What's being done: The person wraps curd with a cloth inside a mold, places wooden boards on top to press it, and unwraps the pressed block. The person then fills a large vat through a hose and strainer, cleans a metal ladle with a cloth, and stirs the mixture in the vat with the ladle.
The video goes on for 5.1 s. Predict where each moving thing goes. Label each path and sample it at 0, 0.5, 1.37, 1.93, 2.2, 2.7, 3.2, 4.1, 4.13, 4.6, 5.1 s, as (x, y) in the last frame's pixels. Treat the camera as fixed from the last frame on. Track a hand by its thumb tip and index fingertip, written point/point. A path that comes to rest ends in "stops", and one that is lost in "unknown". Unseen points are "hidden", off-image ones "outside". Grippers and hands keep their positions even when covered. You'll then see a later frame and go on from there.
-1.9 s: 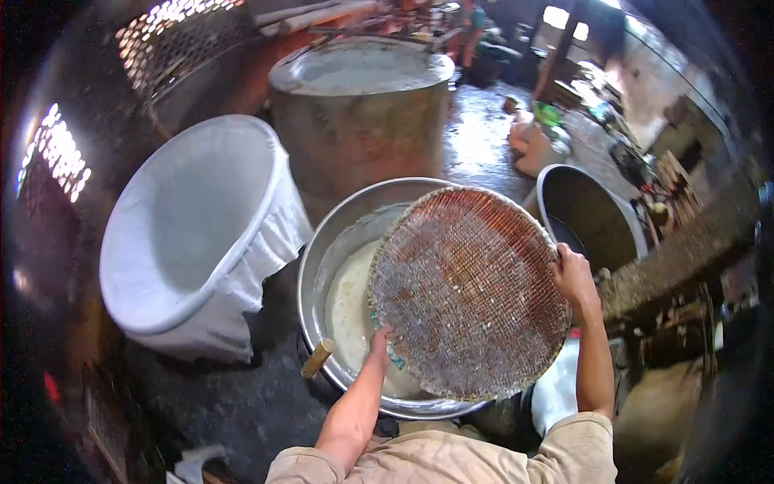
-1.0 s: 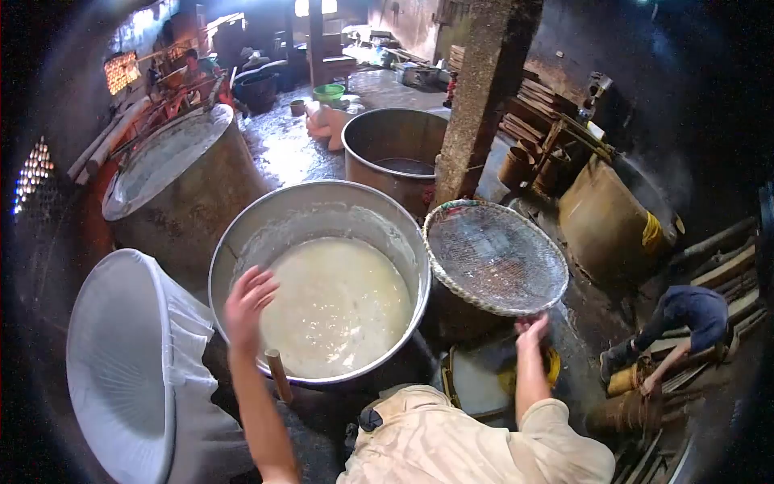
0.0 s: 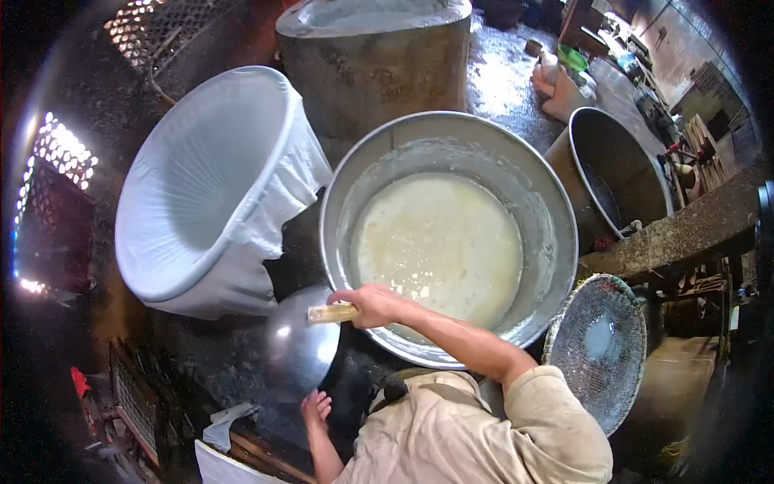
metal ladle with wooden handle: (306, 336) (453, 235) (467, 280) (468, 306) (469, 309) (473, 261) (471, 240) (430, 314) (427, 315) (413, 311) (482, 236)
left hand: (313, 394)/(315, 391) (331, 299)/(335, 300) (332, 295)/(332, 305) (331, 299)/(331, 305) (336, 290)/(338, 297) stops
right hand: (360, 320)/(340, 304) (479, 269)/(484, 265) (505, 260)/(504, 257) (494, 280)/(493, 280) (498, 289)/(497, 285) (521, 265)/(520, 254) (510, 250)/(514, 245) (466, 308)/(465, 303) (465, 309)/(464, 305) (450, 328)/(457, 314) (500, 276)/(505, 274)

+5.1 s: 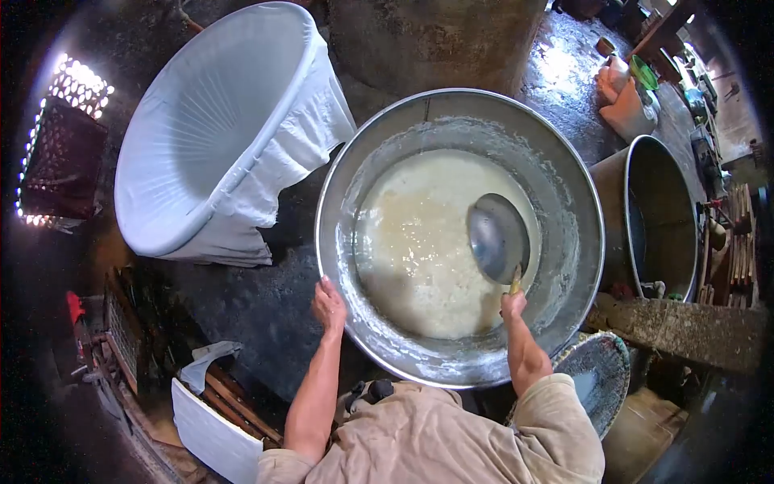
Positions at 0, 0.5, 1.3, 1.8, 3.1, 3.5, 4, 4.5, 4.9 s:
metal ladle with wooden handle: (499, 242) (458, 257) (391, 257) (415, 232) (418, 231) (398, 212) (439, 207) (488, 286) (454, 249)
right hand: (505, 293)/(511, 292) (464, 306)/(466, 308) (408, 292)/(410, 293) (419, 285)/(431, 283) (415, 276)/(413, 277) (394, 246)/(393, 246) (435, 235)/(438, 234) (466, 312)/(469, 316) (439, 278)/(442, 283)

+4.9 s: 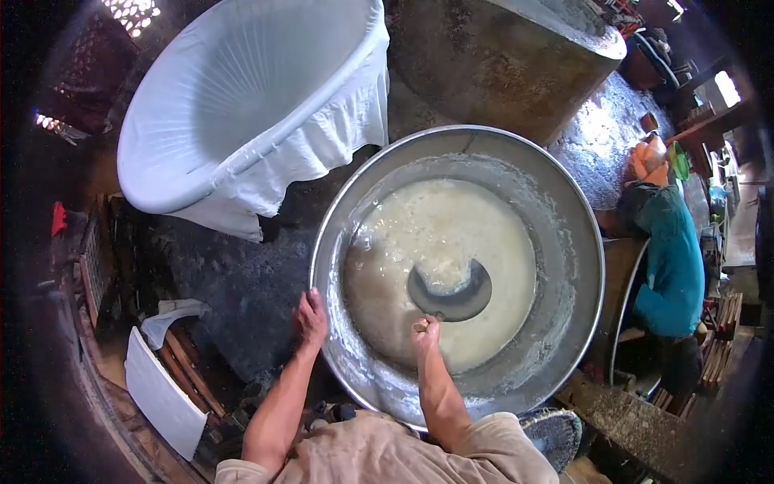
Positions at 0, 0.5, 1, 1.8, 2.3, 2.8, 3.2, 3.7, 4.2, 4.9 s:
metal ladle with wooden handle: (449, 289) (440, 238) (458, 225) (459, 346) (456, 293) (474, 242) (490, 237) (510, 298) (453, 347) (472, 272)
right hand: (426, 314)/(427, 319) (424, 267)/(426, 272) (453, 225)/(452, 224) (442, 361)/(444, 363) (442, 316)/(443, 321) (456, 267)/(457, 271) (486, 244)/(488, 243) (512, 301)/(513, 301) (446, 360)/(447, 362) (456, 298)/(456, 300)

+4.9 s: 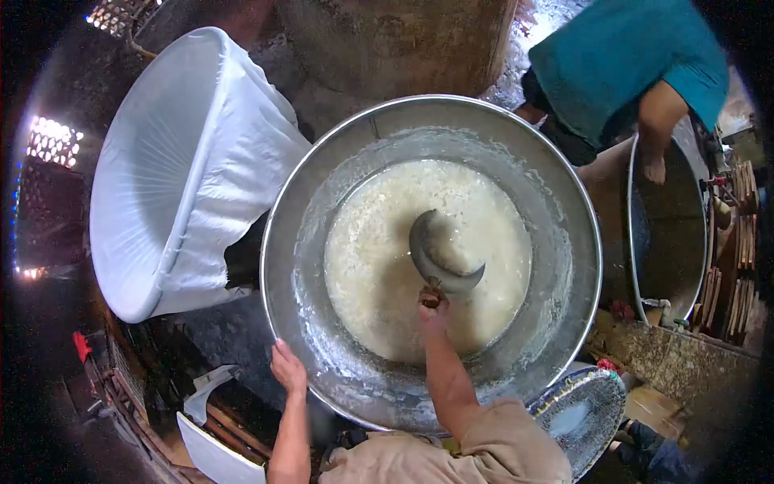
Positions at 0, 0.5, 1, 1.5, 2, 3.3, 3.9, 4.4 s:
metal ladle with wooden handle: (444, 255) (471, 227) (486, 257) (465, 348) (428, 304) (493, 267) (481, 308) (485, 233)
right hand: (437, 288)/(436, 290) (460, 255)/(460, 258) (513, 273)/(500, 275) (459, 350)/(462, 351) (425, 330)/(427, 337) (502, 275)/(503, 277) (488, 294)/(481, 295) (536, 233)/(535, 218)

